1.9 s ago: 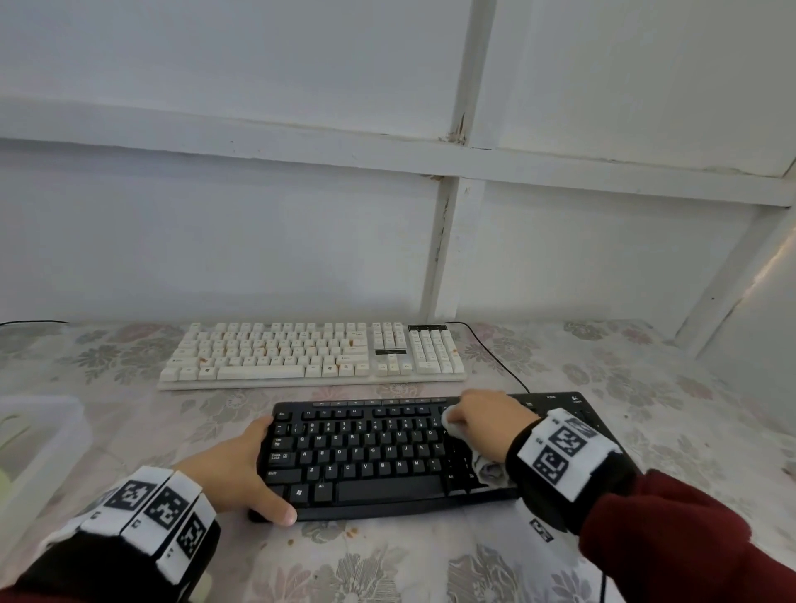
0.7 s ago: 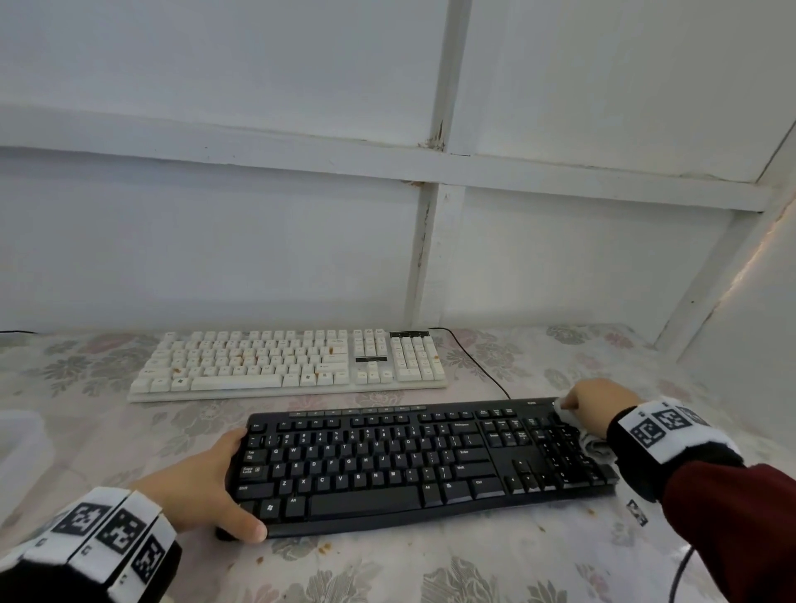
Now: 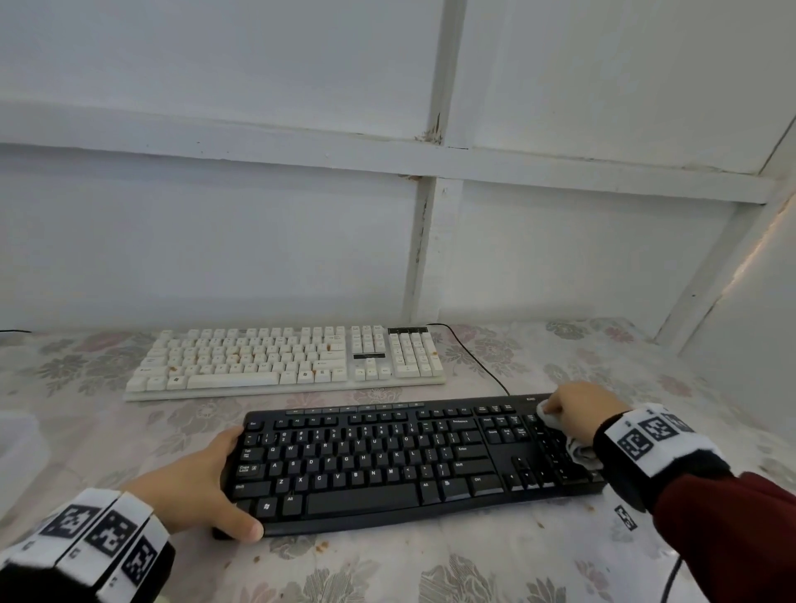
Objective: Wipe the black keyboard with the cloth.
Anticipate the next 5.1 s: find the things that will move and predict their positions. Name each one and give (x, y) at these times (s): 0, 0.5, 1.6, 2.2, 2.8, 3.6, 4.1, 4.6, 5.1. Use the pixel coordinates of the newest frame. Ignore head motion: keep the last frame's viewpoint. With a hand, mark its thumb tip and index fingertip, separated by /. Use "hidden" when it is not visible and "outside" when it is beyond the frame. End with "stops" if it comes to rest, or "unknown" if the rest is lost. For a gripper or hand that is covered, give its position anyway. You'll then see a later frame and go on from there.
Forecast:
light grey cloth: (570, 441) (506, 451) (288, 474) (320, 483) (279, 490) (370, 482) (273, 508) (375, 475) (427, 470)
left hand: (259, 552)/(262, 429) (258, 551)/(261, 429) (263, 535)/(260, 429) (258, 538)/(260, 430) (255, 538)/(261, 428) (251, 544)/(259, 429) (256, 532)/(256, 426) (251, 542)/(260, 429) (251, 550)/(260, 429)
right hand: (550, 407)/(566, 420) (486, 416)/(489, 424) (269, 433)/(268, 452) (334, 450)/(322, 459) (256, 451)/(267, 460) (372, 449)/(364, 454) (263, 461)/(265, 447) (359, 441)/(353, 463) (417, 445)/(419, 460)

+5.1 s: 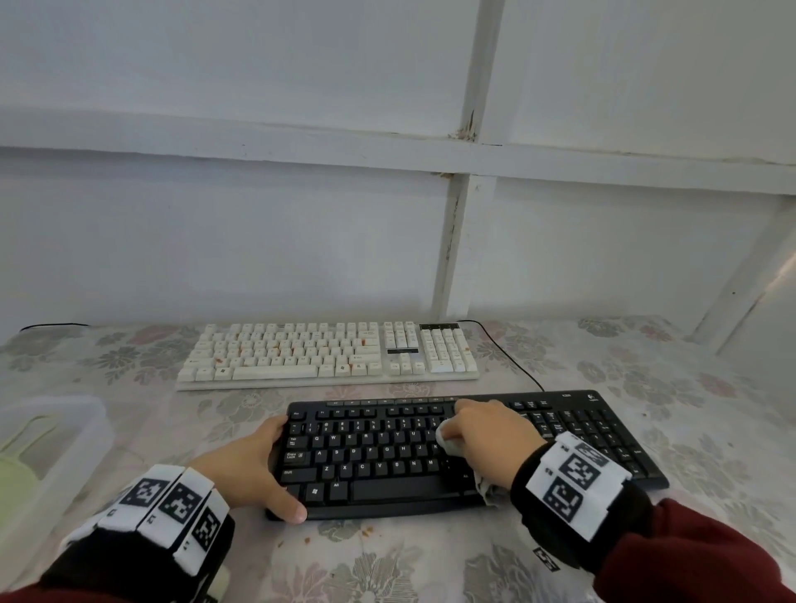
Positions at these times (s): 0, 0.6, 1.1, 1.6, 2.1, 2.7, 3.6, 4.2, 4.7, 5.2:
light grey cloth: (465, 463) (528, 461) (420, 476) (511, 466) (433, 467) (533, 462) (609, 452) (605, 442) (599, 459) (654, 450)
right hand: (455, 438)/(457, 452) (505, 427)/(517, 444) (415, 437)/(412, 443) (488, 427)/(492, 444) (408, 429)/(413, 444) (507, 423)/(518, 443) (597, 423)/(599, 443) (583, 406)/(571, 421) (573, 435)/(584, 443) (622, 425)/(622, 433)

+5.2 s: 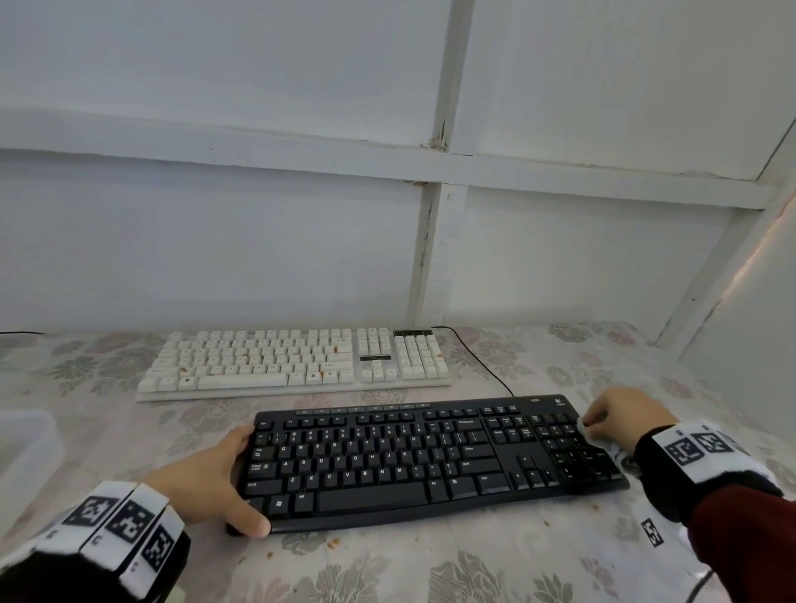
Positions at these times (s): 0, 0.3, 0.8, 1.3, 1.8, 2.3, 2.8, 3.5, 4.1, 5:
light grey cloth: (616, 453) (537, 456) (555, 463) (631, 462) (401, 468) (287, 510) (378, 493) (280, 507) (411, 491) (340, 497)
left hand: (269, 547)/(266, 424) (267, 548)/(270, 427) (266, 547)/(272, 427) (265, 553)/(271, 427) (269, 547)/(268, 429) (267, 529)/(265, 428) (263, 541)/(272, 430) (264, 540)/(269, 429) (260, 543)/(272, 428) (254, 546)/(271, 428)
right hand: (586, 428)/(586, 436) (502, 426)/(494, 429) (517, 424)/(516, 430) (597, 429)/(581, 421) (363, 424)/(356, 437) (267, 468)/(263, 462) (352, 451)/(366, 479) (253, 469)/(248, 463) (376, 449)/(388, 472) (317, 462)/(312, 476)

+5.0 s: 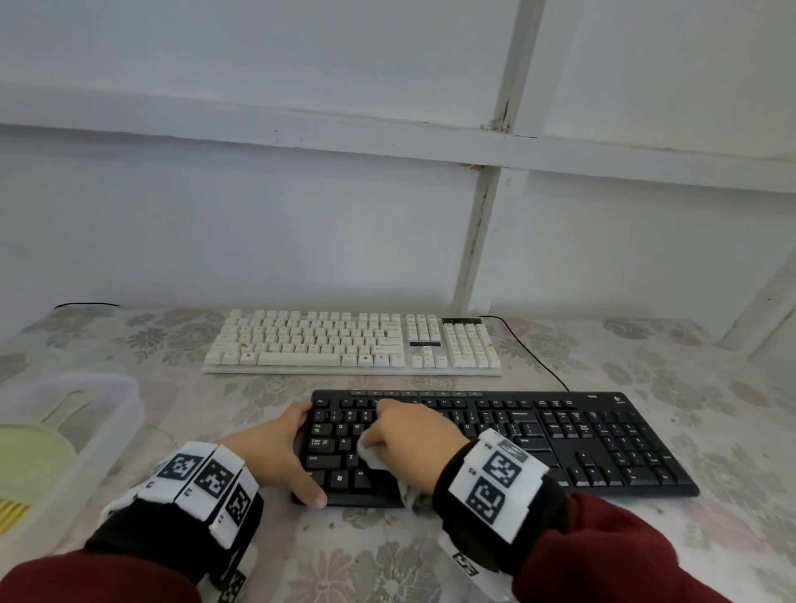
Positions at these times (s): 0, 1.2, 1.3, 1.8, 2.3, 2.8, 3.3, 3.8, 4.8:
light grey cloth: (396, 477) (585, 479) (593, 475) (482, 477) (591, 473) (497, 481) (598, 476) (627, 477) (631, 467)
right hand: (374, 442)/(368, 455) (544, 432)/(534, 440) (559, 432)/(541, 442) (449, 431)/(452, 451) (542, 425)/(536, 438) (457, 436)/(469, 461) (552, 437)/(542, 445) (580, 434)/(560, 432) (584, 426)/(565, 422)

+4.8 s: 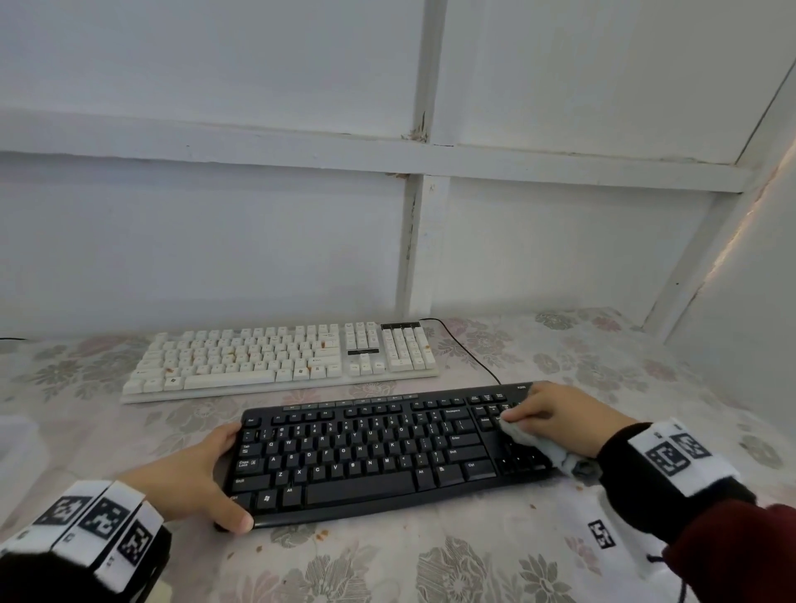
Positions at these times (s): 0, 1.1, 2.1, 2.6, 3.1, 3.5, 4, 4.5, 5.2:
light grey cloth: (551, 450) (546, 458) (274, 507) (332, 491) (396, 467) (280, 493) (395, 482) (278, 497) (420, 477)
right hand: (509, 417)/(493, 414) (506, 425)/(490, 425) (237, 472)/(223, 476) (299, 459)/(291, 464) (353, 443)/(336, 451) (236, 478)/(223, 478) (350, 460)/(341, 471) (234, 482)/(226, 483) (378, 449)/(362, 458)

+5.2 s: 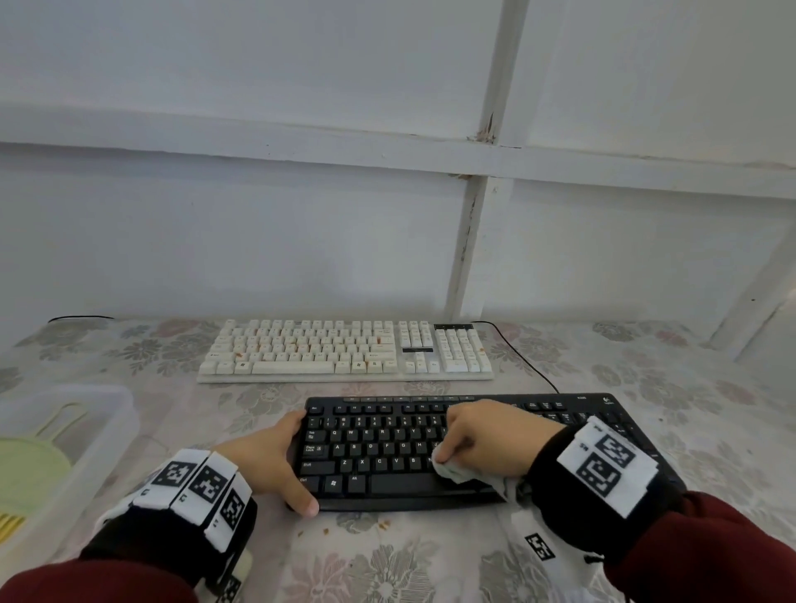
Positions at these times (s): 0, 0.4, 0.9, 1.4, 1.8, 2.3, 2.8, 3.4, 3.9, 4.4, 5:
light grey cloth: (483, 479) (491, 489) (577, 486) (485, 498) (561, 494) (471, 496) (599, 487) (622, 489) (724, 492) (605, 483) (699, 487)
left hand: (319, 512)/(316, 413) (318, 515)/(317, 412) (321, 530)/(320, 413) (320, 525)/(320, 413) stops
right hand: (440, 447)/(422, 454) (453, 453)/(443, 464) (527, 447)/(517, 454) (446, 453)/(437, 470) (517, 447)/(512, 458) (435, 444)/(429, 463) (563, 437)/(549, 448) (572, 446)/(563, 452) (668, 458)/(663, 470) (553, 442)/(538, 449) (653, 446)/(635, 448)

